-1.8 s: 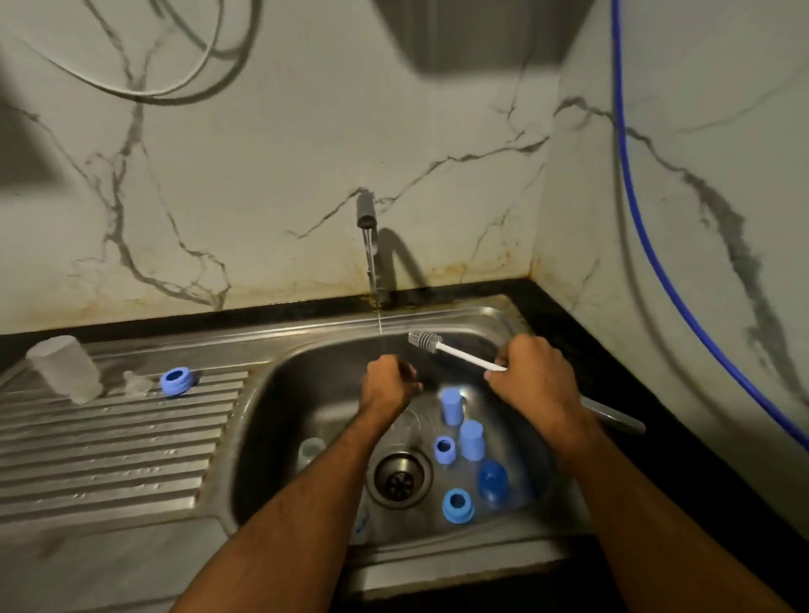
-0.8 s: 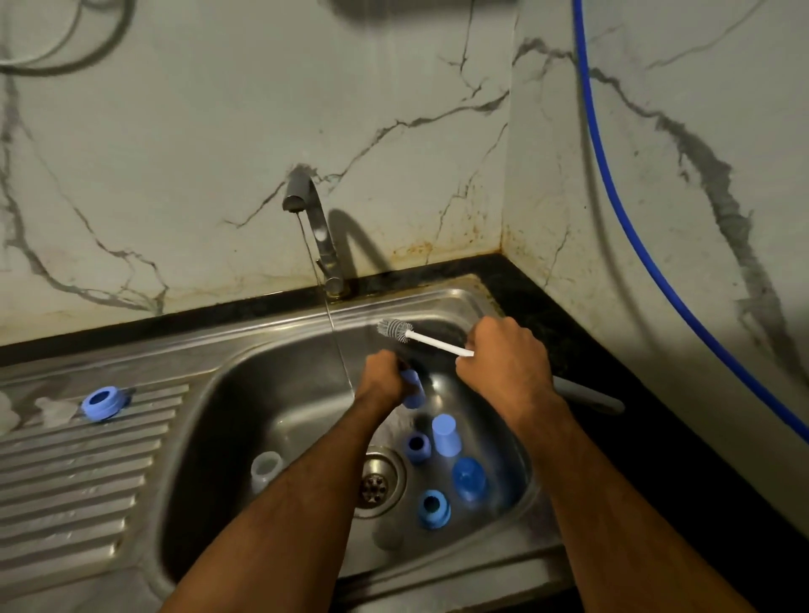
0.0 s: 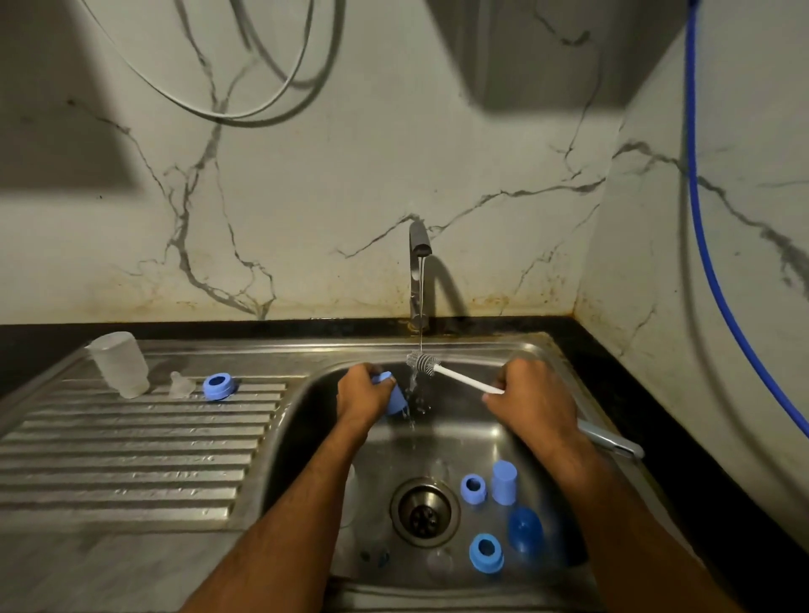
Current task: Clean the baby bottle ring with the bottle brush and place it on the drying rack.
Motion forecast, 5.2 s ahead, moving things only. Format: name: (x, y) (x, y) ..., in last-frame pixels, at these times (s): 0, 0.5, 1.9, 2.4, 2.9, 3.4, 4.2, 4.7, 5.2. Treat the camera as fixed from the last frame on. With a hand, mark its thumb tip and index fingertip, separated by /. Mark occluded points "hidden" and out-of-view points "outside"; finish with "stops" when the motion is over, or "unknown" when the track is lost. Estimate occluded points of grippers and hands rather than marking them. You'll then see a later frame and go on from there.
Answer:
white bottle brush with grey bristles: (488, 388) (477, 399) (459, 395) (454, 401) (454, 410) (453, 408) (463, 412) (484, 406) (443, 402)
light blue bottle cap: (391, 393) (371, 386) (391, 367) (388, 370) (385, 377) (377, 377) (374, 374) (369, 377) (394, 388)
left hand: (390, 380)/(382, 371) (372, 365)/(367, 381) (393, 359)/(386, 367) (390, 360)/(384, 368) (388, 364)/(381, 372) (380, 366)/(375, 374) (379, 365)/(371, 370) (374, 369)/(370, 375) (392, 384)/(390, 387)
right hand: (488, 390)/(494, 391) (477, 410)/(486, 409) (464, 396)/(472, 416) (459, 403)/(473, 422) (458, 407)/(469, 420) (456, 406)/(475, 425) (466, 411)/(481, 431) (488, 408)/(499, 421) (445, 404)/(453, 423)

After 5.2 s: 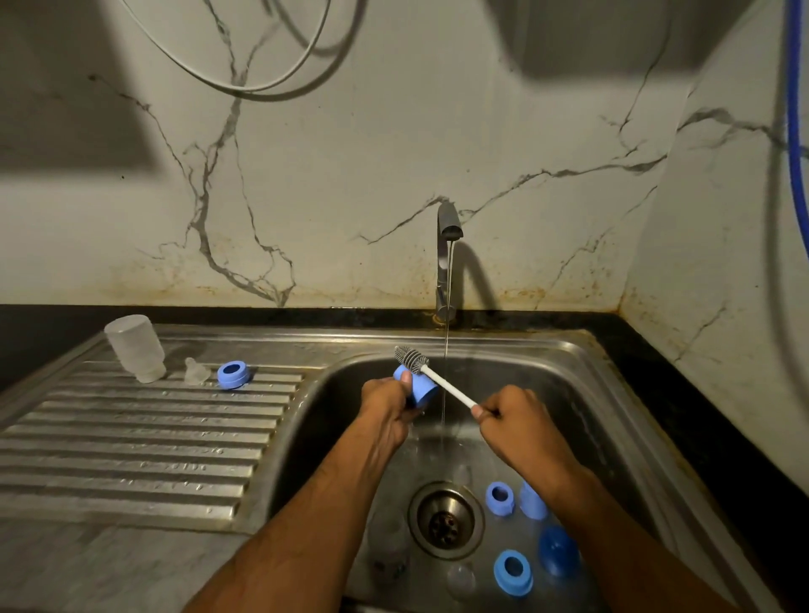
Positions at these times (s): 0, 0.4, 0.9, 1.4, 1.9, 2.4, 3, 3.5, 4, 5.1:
white bottle brush with grey bristles: (470, 403) (474, 401) (469, 429) (474, 421) (471, 404) (469, 417) (474, 407) (479, 415) stops
light blue bottle cap: (416, 384) (415, 380) (382, 382) (386, 377) (411, 376) (390, 377) (411, 381) (398, 381) (391, 373) (392, 375)
left hand: (414, 380)/(412, 383) (409, 380)/(413, 378) (388, 384)/(388, 376) (382, 378)/(391, 374) (403, 356)/(413, 364) (386, 371)/(391, 375) (395, 373)/(401, 375) (402, 367)/(398, 367) (394, 368)/(396, 367) (397, 376)/(401, 372)
right hand: (473, 405)/(480, 427) (476, 403)/(488, 427) (472, 428)/(485, 447) (477, 420)/(491, 441) (476, 405)/(479, 430) (471, 415)/(485, 438) (477, 407)/(485, 431) (483, 416)/(493, 438) stops

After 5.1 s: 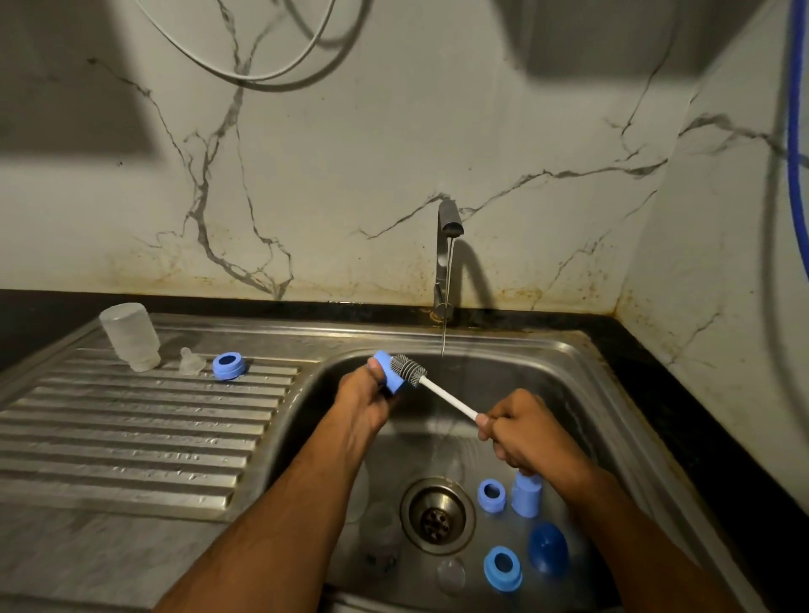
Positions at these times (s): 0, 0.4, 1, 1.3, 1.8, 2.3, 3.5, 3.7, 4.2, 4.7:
white bottle brush with grey bristles: (473, 415) (473, 414) (475, 415) (472, 398) (507, 411) (487, 409) (501, 406) (481, 406) (526, 398) (520, 398)
light blue bottle cap: (388, 370) (385, 366) (390, 373) (421, 379) (397, 377) (415, 392) (418, 386) (423, 394) (437, 386) (444, 390)
left hand: (393, 372)/(397, 368) (376, 367)/(384, 363) (394, 363)/(396, 362) (420, 375)/(423, 370) (400, 373)/(398, 364) (418, 388)/(415, 373) (416, 383)/(419, 375) (423, 389)/(424, 381) (444, 389)/(432, 373) (451, 397)/(435, 378)
right hand: (478, 413)/(483, 436) (481, 413)/(483, 437) (483, 415)/(485, 437) (478, 400)/(481, 425) (512, 410)/(523, 436) (491, 408)/(501, 431) (507, 406)/(519, 422) (486, 407)/(501, 426) (530, 403)/(536, 424) (525, 400)/(535, 420)

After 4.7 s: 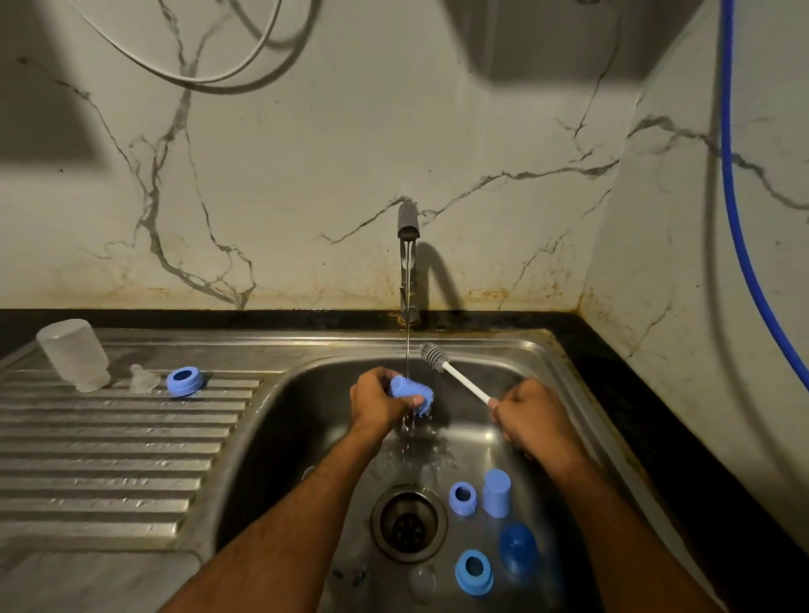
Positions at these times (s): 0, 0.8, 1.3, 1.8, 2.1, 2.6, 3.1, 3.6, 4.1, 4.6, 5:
white bottle brush with grey bristles: (485, 399) (485, 400) (483, 400) (484, 400) (483, 400) (479, 410) (444, 417) (337, 399) (315, 396) (323, 397) (343, 392)
light blue bottle cap: (411, 394) (406, 389) (406, 391) (412, 397) (403, 386) (394, 390) (357, 380) (229, 358) (213, 361) (216, 360) (219, 370)
left hand: (419, 402)/(403, 382) (418, 386)/(415, 395) (419, 404)/(403, 386) (422, 401)/(404, 389) (418, 395)/(400, 386) (406, 392)/(389, 381) (374, 387)/(350, 367) (242, 361)/(232, 336) (226, 366)/(219, 346) (232, 366)/(217, 339) (225, 352)/(203, 314)
right hand: (490, 401)/(500, 421) (488, 402)/(501, 420) (489, 402)/(499, 419) (489, 403)/(501, 424) (488, 403)/(498, 420) (482, 412)/(488, 425) (453, 415)/(463, 427) (343, 398)/(352, 409) (320, 391)/(331, 403) (323, 395)/(334, 404) (344, 391)/(355, 399)

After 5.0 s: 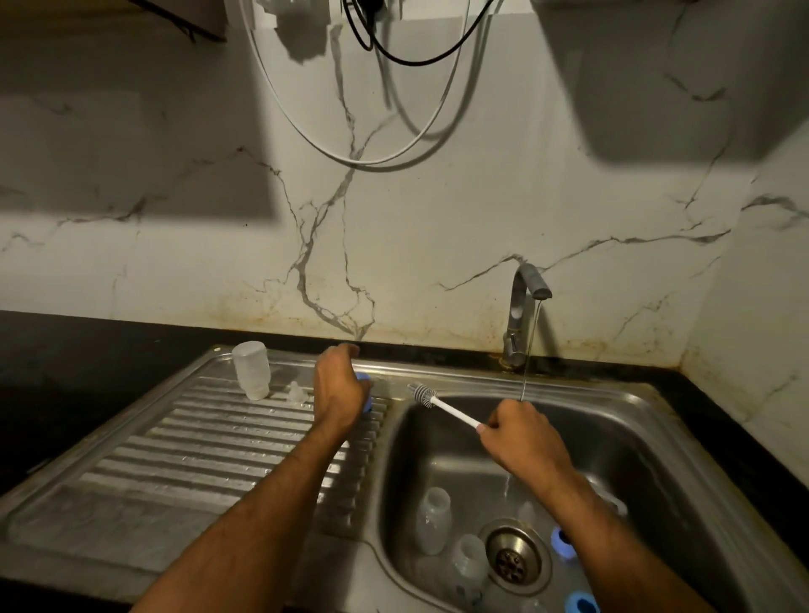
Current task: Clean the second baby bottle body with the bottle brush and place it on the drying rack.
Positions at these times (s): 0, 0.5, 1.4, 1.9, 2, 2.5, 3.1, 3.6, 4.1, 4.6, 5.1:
white bottle brush with grey bristles: (475, 423) (535, 465) (566, 491) (590, 467) (593, 462) (582, 439) (584, 451) (562, 462) (557, 439) stops
clear baby bottle body: (434, 519) (434, 519) (432, 546) (497, 454) (505, 447) (512, 440) (466, 408) (484, 410) stops
left hand: (372, 379)/(356, 346) (442, 451)/(430, 419) (452, 533)/(441, 493) (501, 443)/(479, 434) (506, 438)/(482, 434) (517, 447)/(514, 435) (470, 391)/(449, 403) (493, 393)/(471, 400) (484, 390)/(478, 394) stops
right hand: (477, 423)/(485, 432) (541, 464)/(552, 476) (573, 488)/(591, 504) (599, 467)/(612, 479) (601, 461)/(613, 474) (587, 440)/(602, 461) (586, 453)/(600, 471) (560, 472)/(554, 467) (564, 443)/(559, 443) stops

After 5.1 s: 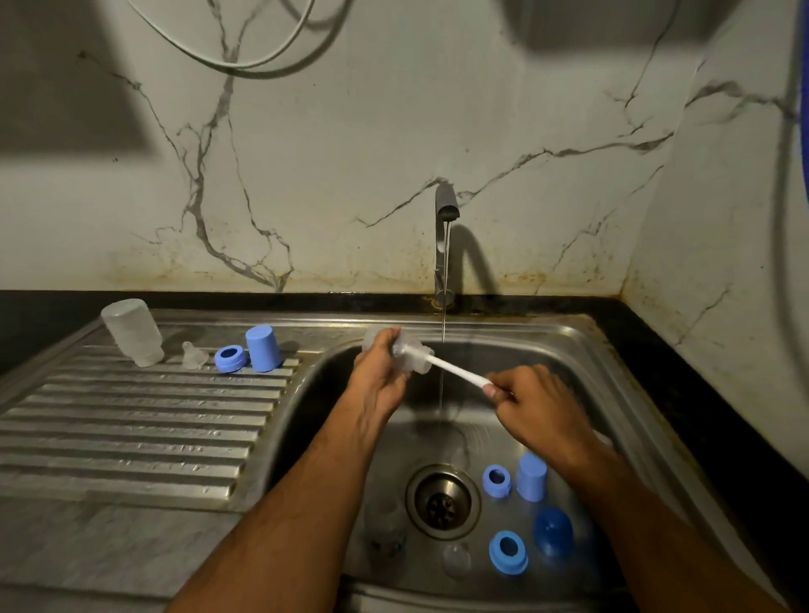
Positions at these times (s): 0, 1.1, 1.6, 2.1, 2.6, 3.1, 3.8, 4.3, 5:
white bottle brush with grey bristles: (480, 380) (475, 401) (472, 399) (472, 393) (474, 386) (475, 386) (490, 398) stops
clear baby bottle body: (399, 350) (397, 356) (391, 356) (385, 352) (386, 352) (396, 352) (377, 357) stops
left hand: (408, 332)/(402, 339) (405, 337)/(404, 341) (400, 338)/(397, 343) (393, 335)/(390, 340) (394, 333)/(392, 340) (406, 334)/(397, 339) (388, 327)/(384, 341) (396, 330)/(389, 340) (395, 336)/(383, 343)
right hand: (489, 381)/(485, 381) (478, 398)/(492, 415) (475, 399)/(482, 412) (474, 395)/(481, 402) (479, 388)/(489, 408) (477, 387)/(488, 402) (496, 393)/(511, 419) (490, 394)/(498, 416) (494, 397)/(501, 420)

